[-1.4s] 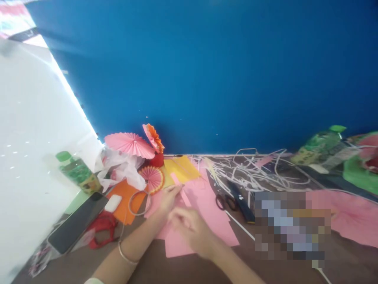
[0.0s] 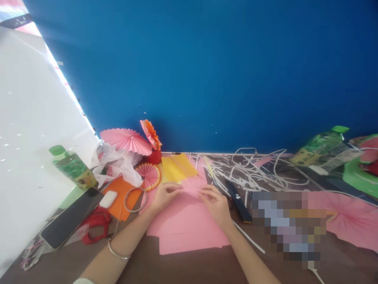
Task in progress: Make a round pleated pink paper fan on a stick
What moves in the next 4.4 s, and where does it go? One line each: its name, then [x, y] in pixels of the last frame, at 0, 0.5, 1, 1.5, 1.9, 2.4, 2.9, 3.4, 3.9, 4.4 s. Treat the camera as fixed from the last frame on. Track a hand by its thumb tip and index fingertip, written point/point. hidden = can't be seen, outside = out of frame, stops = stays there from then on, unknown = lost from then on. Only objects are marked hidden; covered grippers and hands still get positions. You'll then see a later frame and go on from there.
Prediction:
left hand: [182, 191]/[183, 188] [182, 190]/[182, 189] [186, 195]/[188, 195] [183, 193]/[182, 192] [183, 191]/[181, 191] [182, 188]/[181, 183] [185, 188]/[187, 187] [187, 189]/[189, 190] [184, 188]/[184, 191] [178, 181]/[178, 188]
right hand: [200, 194]/[198, 194] [201, 192]/[199, 193] [195, 197]/[195, 197] [197, 197]/[195, 198] [196, 195]/[194, 191] [193, 197]/[192, 199] stops

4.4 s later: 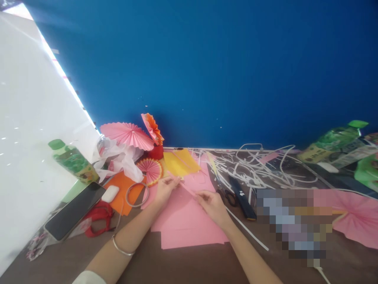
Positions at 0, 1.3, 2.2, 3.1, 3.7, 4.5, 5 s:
narrow folded pink paper strip: [189, 190] [188, 189] [188, 190] [184, 204] [182, 196] stops
left hand: [180, 177]/[180, 184] [180, 178]/[178, 173] [182, 185]/[181, 178] [187, 182]/[191, 188] [173, 199]/[179, 199] [174, 196]/[174, 197] [175, 195]/[173, 197]
right hand: [195, 194]/[194, 198] [194, 194]/[194, 196] [194, 193]/[196, 200] [192, 206]/[185, 204] [191, 199]/[189, 204] [186, 196]/[186, 200] [185, 195]/[187, 199]

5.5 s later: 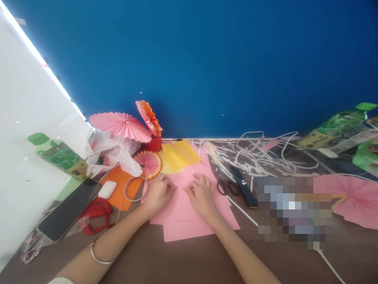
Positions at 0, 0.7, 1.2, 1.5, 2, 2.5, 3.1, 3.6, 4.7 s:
narrow folded pink paper strip: [180, 187] [185, 188] [185, 189] [186, 188] [187, 188] [188, 187] [188, 188] [189, 188] [191, 190]
left hand: [174, 185]/[172, 188] [183, 205]/[183, 192] [189, 207]/[185, 188] [189, 208]/[186, 189] [189, 207]/[187, 189] [188, 207]/[187, 189] stops
right hand: [186, 186]/[189, 191] [190, 186]/[193, 192] [192, 186]/[197, 192] [196, 185]/[199, 192] [198, 185]/[203, 193] [201, 185]/[205, 193] [204, 186]/[209, 193] [206, 186]/[213, 193] [200, 188]/[198, 190]

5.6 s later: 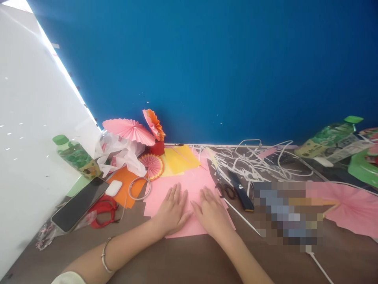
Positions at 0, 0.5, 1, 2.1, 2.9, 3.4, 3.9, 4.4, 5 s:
thin roll of white tape: [140, 189] [140, 189] [160, 191] [189, 189] [184, 189] [181, 191] [182, 192] [174, 186] [167, 182]
left hand: [190, 213]/[187, 191] [176, 203]/[179, 188] [158, 204]/[163, 203] [188, 200]/[192, 202] [190, 203]/[189, 207] [189, 205]/[190, 206] [188, 205]/[188, 207] [184, 200]/[185, 182] [170, 181]/[172, 169]
right hand: [193, 201]/[197, 189] [191, 200]/[204, 189] [192, 197]/[194, 181] [201, 196]/[194, 187] [200, 201]/[192, 191] [199, 201]/[191, 196] [198, 201]/[190, 197] [209, 195]/[204, 190] [220, 182]/[220, 179]

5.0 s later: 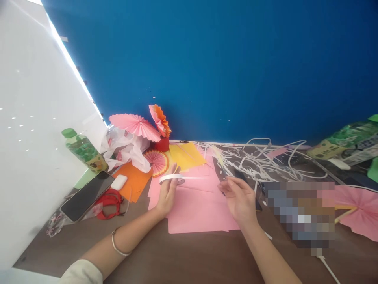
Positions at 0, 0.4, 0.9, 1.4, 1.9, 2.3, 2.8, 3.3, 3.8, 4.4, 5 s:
thin roll of white tape: [172, 179] [175, 183] [182, 186] [170, 171] [167, 168] [168, 169] [171, 175] [173, 174] [172, 174] [165, 163] [146, 176]
strip of white tape: hidden hidden hidden [200, 185] [194, 181] [194, 181] [197, 183] [198, 183] [196, 181] [229, 162] [195, 194]
left hand: [175, 178]/[177, 166] [178, 184]/[183, 172] [179, 181]/[190, 180] [177, 173]/[184, 172] [175, 169]/[174, 168] [175, 171]/[166, 164] [177, 179]/[172, 180] [176, 180]/[175, 185] [175, 180]/[175, 187] [166, 167]/[166, 172] [180, 188]/[184, 181]
right hand: [227, 180]/[227, 178] [217, 178]/[211, 175] [205, 197]/[198, 195] [215, 194]/[217, 196] [212, 190]/[209, 192] [211, 190]/[209, 192] [214, 188]/[214, 192] [217, 186]/[215, 187] [216, 187]/[211, 189] [238, 181]/[236, 181] [207, 196]/[209, 199]

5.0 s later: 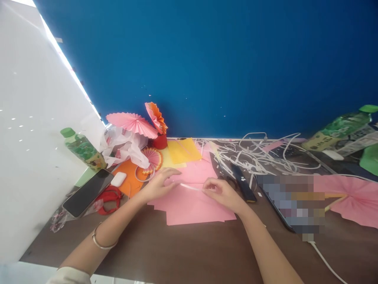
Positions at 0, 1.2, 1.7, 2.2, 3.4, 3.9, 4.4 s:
strip of white tape: [191, 187] [188, 180] [188, 181] [187, 181] [186, 181] [184, 181] [190, 181]
left hand: [177, 182]/[181, 175] [176, 182]/[176, 181] [174, 182]/[175, 180] [174, 182]/[173, 179] [172, 182]/[171, 179] [168, 180]/[166, 176] [181, 182]/[177, 181]
right hand: [203, 188]/[205, 191] [202, 183]/[201, 182] [203, 183]/[201, 182] [201, 183]/[201, 182] [203, 183]/[201, 182] stops

